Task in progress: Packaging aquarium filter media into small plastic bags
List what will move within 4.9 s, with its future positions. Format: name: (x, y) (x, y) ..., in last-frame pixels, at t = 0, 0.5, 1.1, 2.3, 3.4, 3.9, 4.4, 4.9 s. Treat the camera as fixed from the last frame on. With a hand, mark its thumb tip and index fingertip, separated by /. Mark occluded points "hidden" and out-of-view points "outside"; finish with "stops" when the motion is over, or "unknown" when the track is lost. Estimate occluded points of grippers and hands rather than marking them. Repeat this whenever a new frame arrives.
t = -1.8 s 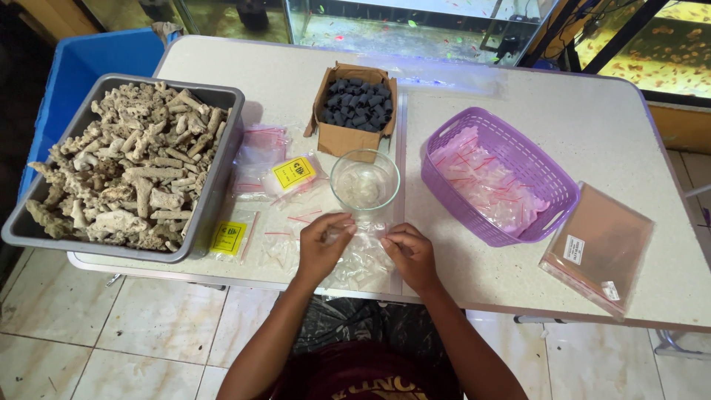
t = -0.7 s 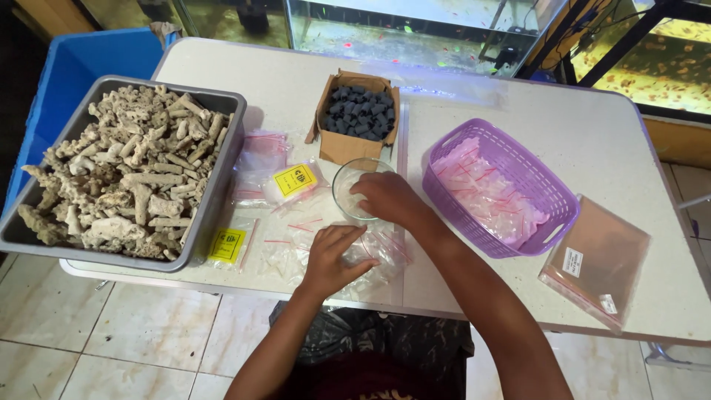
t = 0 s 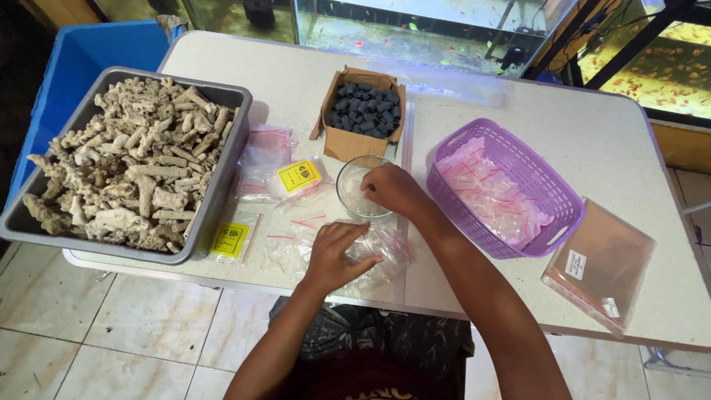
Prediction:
right hand: (366, 193)/(364, 193) (377, 189)/(371, 183) (387, 249)/(395, 241) (389, 250)/(379, 245) (376, 204)/(373, 196) (392, 213)/(394, 203) (374, 252)/(377, 247) (375, 256)/(371, 243)

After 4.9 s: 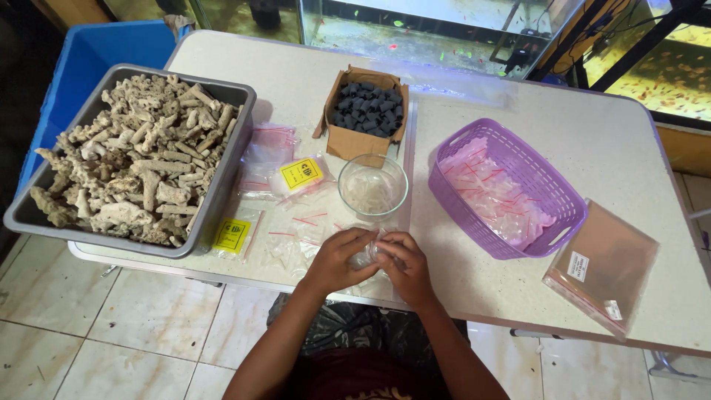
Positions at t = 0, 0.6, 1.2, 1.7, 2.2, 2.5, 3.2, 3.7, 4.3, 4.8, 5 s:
left hand: (384, 261)/(382, 234) (381, 260)/(380, 232) (374, 261)/(376, 227) (375, 259)/(375, 229) (375, 255)/(375, 237) (372, 249)/(373, 241) (379, 264)/(377, 242) (376, 257)/(375, 249) (380, 258)/(381, 250) (375, 254)/(374, 250) (376, 255)/(374, 250)
right hand: (378, 255)/(375, 242) (379, 255)/(374, 241) (396, 242)/(387, 239) (397, 245)/(405, 229) (391, 249)/(397, 235) (376, 260)/(388, 238) (378, 258)/(381, 251) (384, 257)/(381, 248) (379, 258)/(378, 249) (382, 253)/(377, 246) (384, 253)/(377, 251)

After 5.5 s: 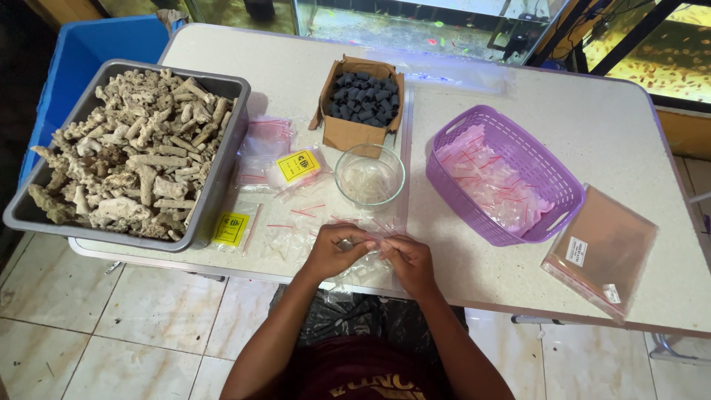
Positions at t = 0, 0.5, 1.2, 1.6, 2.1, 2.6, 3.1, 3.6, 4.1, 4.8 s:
small clear zip bag with red seal: (377, 244) (374, 244) (376, 245) (375, 244) (374, 242) (376, 242) (377, 241) (353, 233) stops
left hand: (376, 244)/(374, 240) (373, 242)/(373, 240) (378, 250)/(375, 245) (375, 243)/(375, 240) (372, 240)/(376, 240) (372, 239)/(374, 236) (371, 237)/(373, 232) (334, 200)/(341, 207) (309, 189)/(310, 182) (309, 198)/(306, 196)
right hand: (384, 243)/(376, 243) (378, 245)/(376, 237) (381, 244)/(380, 242) (379, 245)/(377, 244) (381, 244)/(377, 242) (387, 241)/(382, 235) (386, 239)/(383, 234) (392, 235)/(396, 222) stops

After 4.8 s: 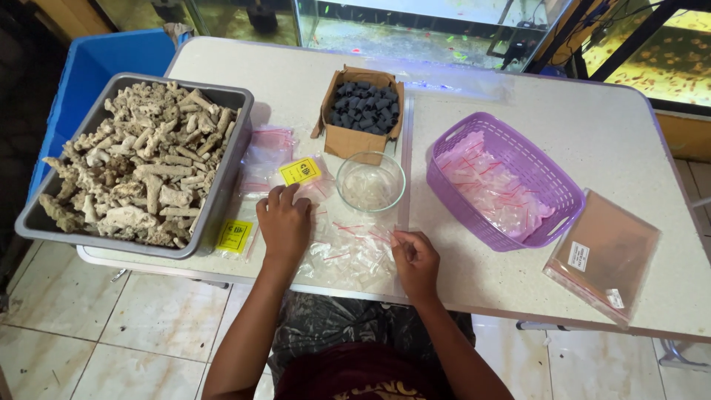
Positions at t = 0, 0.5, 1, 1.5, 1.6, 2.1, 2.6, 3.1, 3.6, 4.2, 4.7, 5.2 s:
small clear zip bag with red seal: hidden (309, 209) (303, 177) (312, 179) (311, 181) (367, 238) (376, 245) (383, 256) (382, 256) stops
left hand: (309, 205)/(307, 203) (305, 212)/(303, 212) (285, 174)/(286, 177) (302, 189)/(302, 189) (300, 186)/(298, 184) (360, 244)/(361, 246) (369, 241)/(367, 231) (387, 259)/(376, 255) (383, 255)/(381, 253) (375, 252)/(375, 251) stops
right hand: (392, 241)/(394, 232) (392, 240)/(394, 233) (393, 241)/(393, 234) (392, 242)/(392, 236) (392, 241)/(392, 235) (387, 251)/(395, 229) (384, 249)/(385, 246) (391, 246)/(391, 245) (385, 249)/(387, 251) (375, 253)/(379, 251) (381, 249)/(378, 251) (382, 252)/(384, 255)

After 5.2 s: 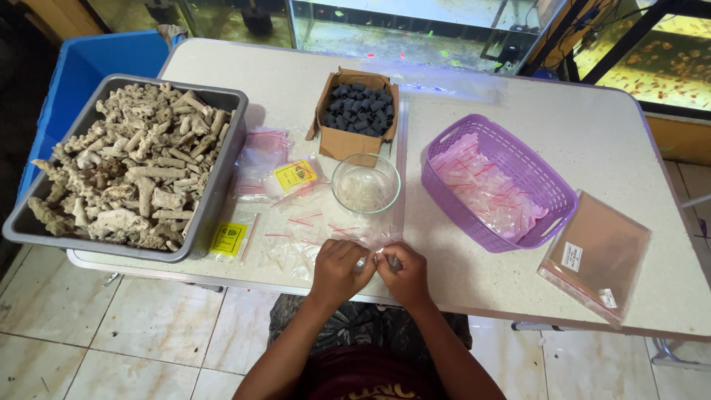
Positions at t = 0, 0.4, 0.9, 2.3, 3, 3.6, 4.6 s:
small clear zip bag with red seal: (373, 258) (373, 259) (374, 252) (371, 254) (365, 255) (353, 248) (355, 248)
left hand: (372, 253)/(369, 255) (367, 251)/(364, 256) (372, 249)/(369, 251) (381, 260)/(380, 241) (375, 267)/(375, 244) (367, 256)/(364, 229) (372, 261)/(366, 229)
right hand: (378, 253)/(380, 256) (381, 254)/(381, 255) (386, 250)/(385, 255) (378, 255)/(377, 258) (368, 266)/(366, 264) (386, 211)/(385, 202) (373, 185)/(378, 188)

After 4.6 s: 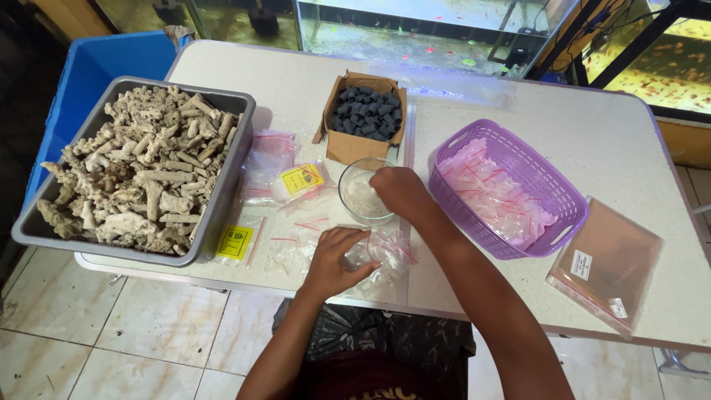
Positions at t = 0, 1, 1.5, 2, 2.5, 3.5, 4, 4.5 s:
small clear zip bag with red seal: (361, 251) (367, 254) (369, 255) (375, 252) (374, 250) (364, 251) stops
left hand: (377, 264)/(372, 233) (377, 266)/(374, 239) (378, 265)/(376, 239) (370, 255)/(366, 229) (358, 242)/(358, 226) (376, 259)/(368, 231) stops
right hand: (378, 187)/(383, 191) (379, 255)/(377, 256) (375, 262)/(373, 257) (388, 248)/(385, 249) (395, 243)/(386, 245) (400, 231)/(398, 231) (372, 192)/(368, 187) (366, 206)/(363, 202)

